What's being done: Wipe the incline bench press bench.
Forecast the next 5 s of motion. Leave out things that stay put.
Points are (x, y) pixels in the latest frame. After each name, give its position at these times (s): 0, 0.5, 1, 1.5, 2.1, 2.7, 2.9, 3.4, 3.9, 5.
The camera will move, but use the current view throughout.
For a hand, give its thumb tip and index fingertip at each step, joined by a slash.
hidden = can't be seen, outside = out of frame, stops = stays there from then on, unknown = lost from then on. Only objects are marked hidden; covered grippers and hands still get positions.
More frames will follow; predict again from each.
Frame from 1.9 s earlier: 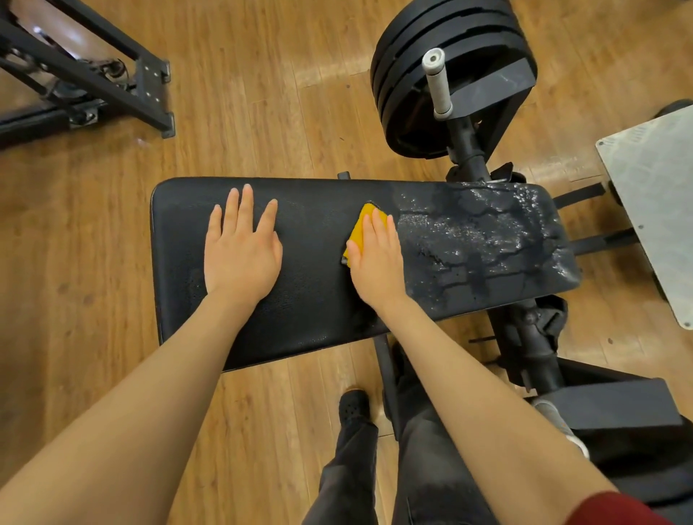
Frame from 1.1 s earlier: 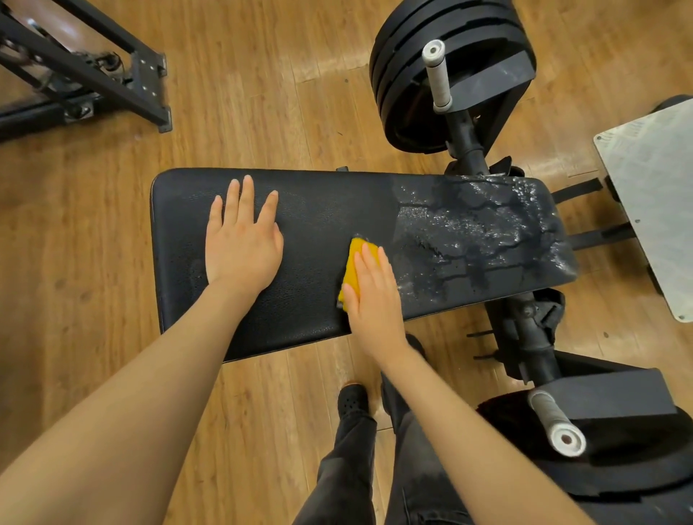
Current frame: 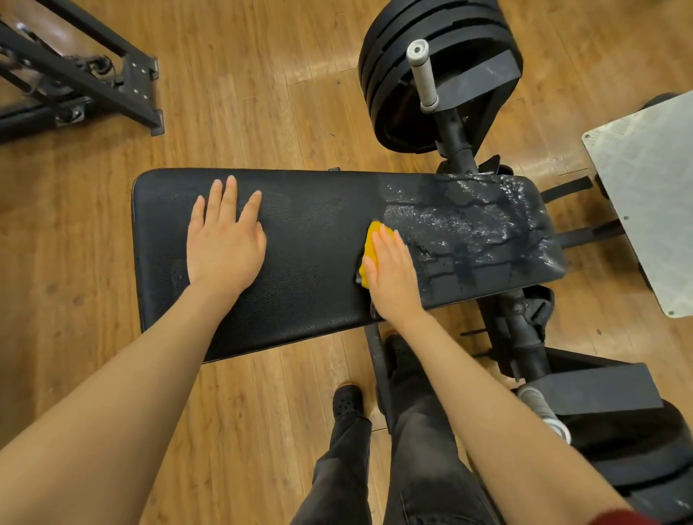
yellow cleaning cloth: (371, 249) (374, 280) (387, 286) (399, 281) (427, 279) (435, 260) (394, 278) (407, 269) (433, 237) (406, 215)
left hand: (254, 221)/(250, 189) (310, 230)/(302, 200) stops
right hand: (369, 256)/(379, 230) (367, 289)/(384, 265) (376, 292)/(401, 271) (389, 285)/(414, 272) (416, 279)/(442, 278) (427, 260)/(450, 255) (382, 283)/(408, 262) (396, 272)/(424, 259) (426, 240)/(450, 231) (398, 219)/(423, 202)

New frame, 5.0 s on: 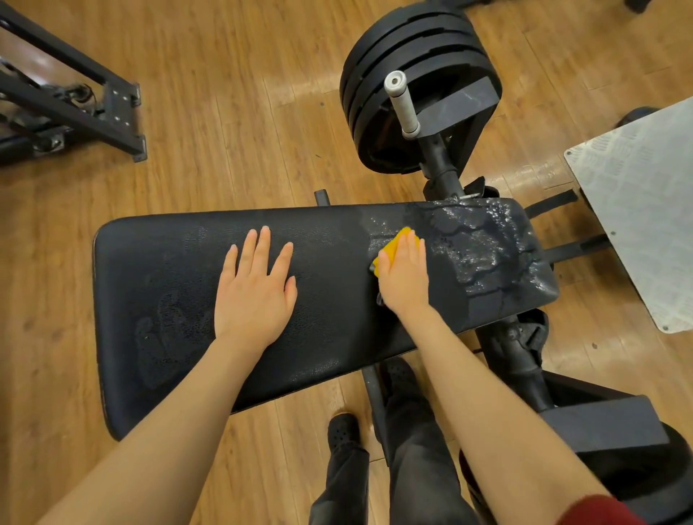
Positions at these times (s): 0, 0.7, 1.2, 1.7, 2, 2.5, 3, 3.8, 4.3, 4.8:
yellow cleaning cloth: (392, 248) (384, 235) (364, 286) (363, 286) (360, 260) (345, 261) (388, 224) (414, 220) (434, 239) (437, 293)
left hand: (291, 275)/(284, 239) (291, 276)/(283, 240) (291, 276)/(283, 240) (291, 275)/(282, 240) (291, 275)/(283, 240) (288, 277)/(281, 244) (342, 228)/(336, 198) stops
right hand: (384, 253)/(409, 234) (374, 239)/(401, 221) (354, 293)/(382, 262) (353, 295)/(379, 264) (353, 266)/(374, 239) (340, 272)/(352, 240) (388, 230)/(391, 206) (412, 224)/(424, 206) (432, 243)/(447, 226) (433, 297)/(449, 274)

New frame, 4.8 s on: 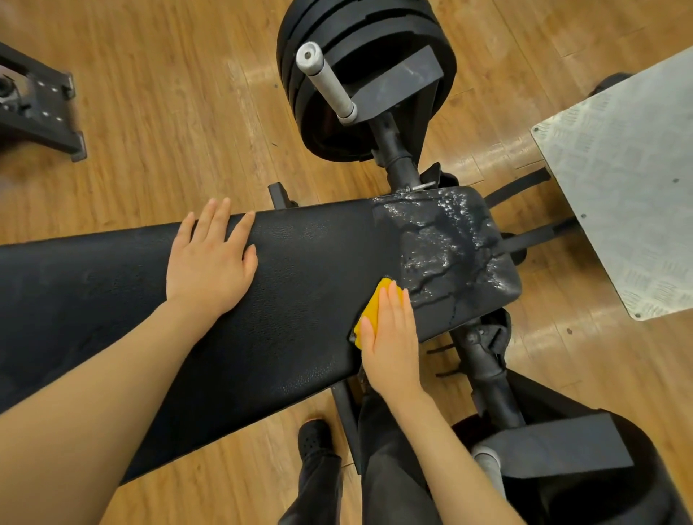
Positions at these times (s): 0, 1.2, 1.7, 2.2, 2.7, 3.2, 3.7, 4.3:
yellow cleaning cloth: (372, 308) (399, 325) (435, 291) (444, 309) (429, 310) (432, 299) (448, 270) (454, 262)
left hand: (250, 244)/(244, 210) (300, 267)/(297, 231) stops
right hand: (365, 315)/(387, 284) (386, 325)/(417, 311) (421, 286)/(454, 287) (436, 302)/(468, 309) (418, 307)/(449, 304) (419, 297)/(450, 291) (438, 268)/(467, 270) (446, 259)/(473, 262)

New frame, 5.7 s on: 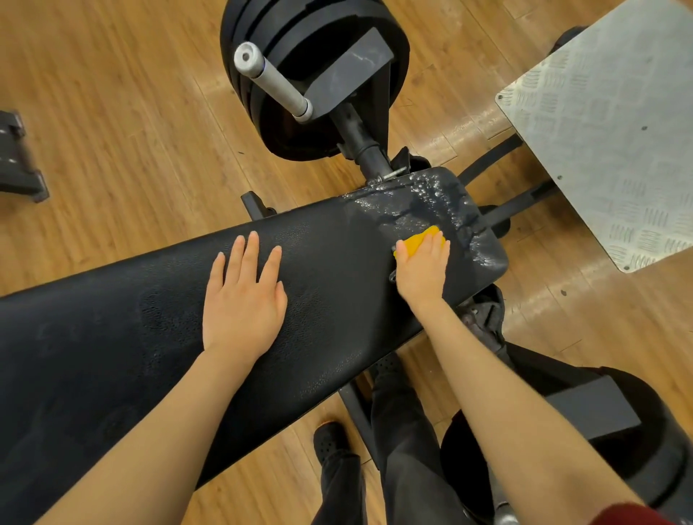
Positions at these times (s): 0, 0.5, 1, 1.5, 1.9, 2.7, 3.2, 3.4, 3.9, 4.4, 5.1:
yellow cleaning cloth: (416, 241) (420, 232) (375, 252) (372, 277) (407, 224) (372, 238) (375, 205) (369, 234) (354, 208) (335, 210) (351, 202)
left hand: (276, 281)/(269, 244) (277, 281)/(271, 243) (277, 281)/(270, 245) (277, 281)/(271, 244) (278, 281)/(271, 243) (278, 281)/(271, 244) (278, 280)/(272, 244) (280, 281)/(271, 244) (279, 282)/(271, 245) (278, 283)/(270, 245) (307, 256)/(304, 222)
right hand: (402, 243)/(435, 235) (405, 232)/(438, 225) (359, 258)/(392, 231) (357, 284)/(390, 255) (394, 224)/(426, 219) (358, 243)/(390, 223) (362, 207)/(393, 195) (356, 238)/(386, 216) (342, 213)/(368, 188) (325, 217)/(341, 189) (339, 205)/(357, 183)

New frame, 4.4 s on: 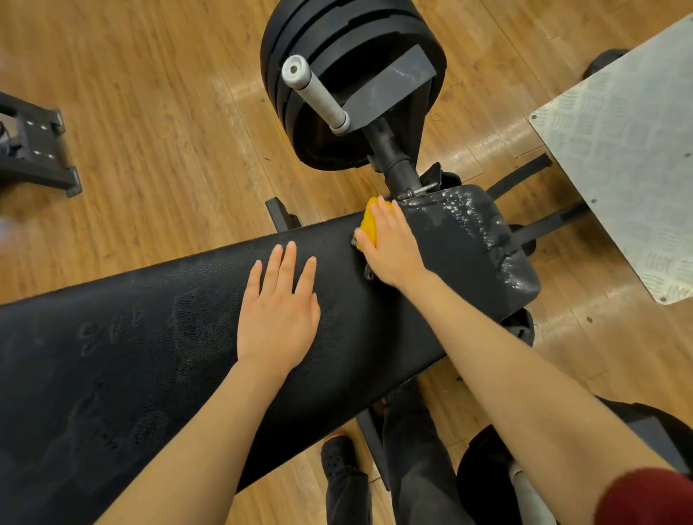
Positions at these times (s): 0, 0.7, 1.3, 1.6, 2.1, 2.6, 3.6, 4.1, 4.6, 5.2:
yellow cleaning cloth: (368, 223) (383, 216) (408, 222) (406, 217) (421, 205) (427, 228) (473, 274) (497, 280) (510, 283) (520, 268)
left hand: (310, 294)/(304, 256) (340, 269)/(338, 234) (355, 245)/(348, 210) stops
right hand: (358, 230)/(375, 203) (372, 218)/(390, 198) (397, 226)/(414, 204) (397, 224)/(406, 202) (414, 209)/(427, 188) (418, 230)/(436, 210) (460, 274)/(491, 262) (484, 277)/(516, 272) (497, 275)/(530, 284) (505, 260)/(526, 272)

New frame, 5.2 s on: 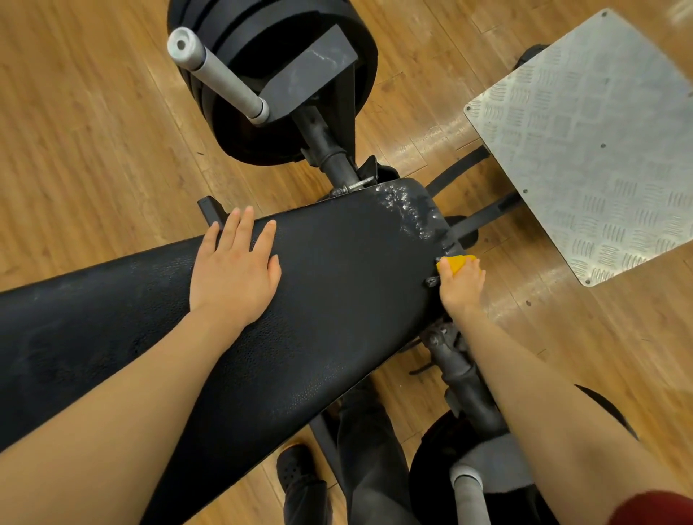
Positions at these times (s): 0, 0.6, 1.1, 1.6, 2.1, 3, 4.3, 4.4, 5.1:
yellow cleaning cloth: (457, 263) (457, 261) (431, 268) (422, 289) (412, 257) (389, 261) (366, 232) (363, 207) (384, 209)
left hand: (274, 252)/(267, 215) (276, 251)/(267, 214) (275, 252)/(268, 213) (275, 253)/(268, 216) (276, 252)/(268, 214) (276, 253)/(269, 214) (274, 254)/(268, 217) (274, 254)/(268, 216) (343, 223)/(341, 192)
right hand: (442, 256)/(463, 266) (445, 261)/(470, 260) (418, 266)/(443, 255) (408, 292)/(436, 271) (399, 256)/(423, 240) (377, 266)/(402, 237) (350, 240)/(372, 208) (347, 211)/(370, 185) (378, 212)/(391, 188)

